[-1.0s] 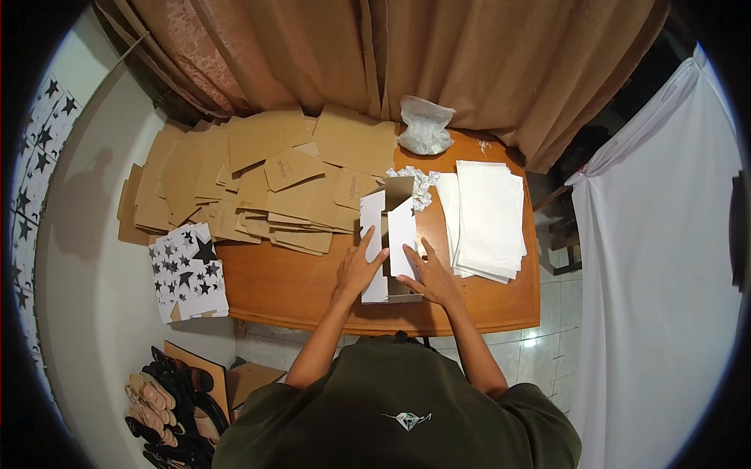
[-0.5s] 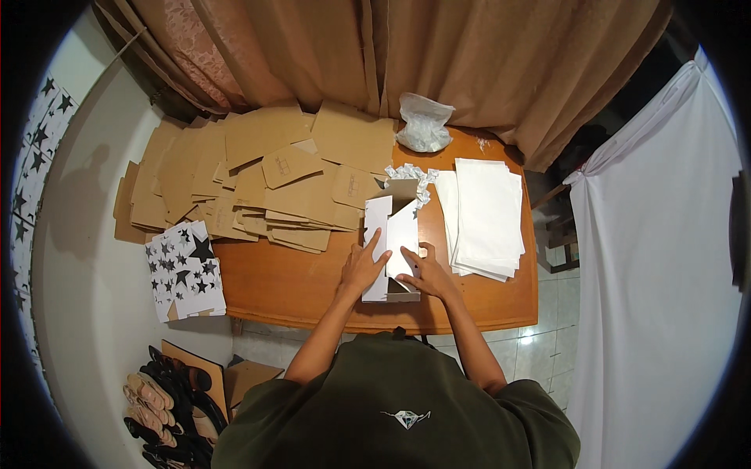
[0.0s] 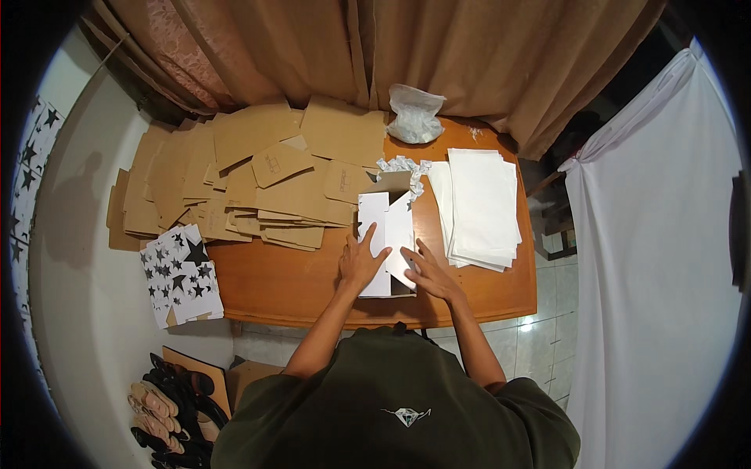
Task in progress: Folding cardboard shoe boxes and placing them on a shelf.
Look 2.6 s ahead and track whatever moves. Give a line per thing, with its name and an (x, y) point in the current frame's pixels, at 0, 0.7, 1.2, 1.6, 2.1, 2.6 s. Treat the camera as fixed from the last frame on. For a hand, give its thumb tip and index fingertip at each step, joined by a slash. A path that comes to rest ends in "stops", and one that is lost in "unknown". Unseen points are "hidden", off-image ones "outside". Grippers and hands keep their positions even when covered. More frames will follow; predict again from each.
left hand: (389, 251)/(372, 225) (389, 270)/(397, 261) (388, 273)/(394, 265) (388, 272)/(393, 266) (386, 266)/(393, 253) (386, 261)/(376, 237)
right hand: (399, 287)/(404, 249) (399, 279)/(399, 268) (400, 274)/(406, 268) (393, 277)/(412, 257) (390, 279)/(423, 239) (389, 269)/(415, 239)

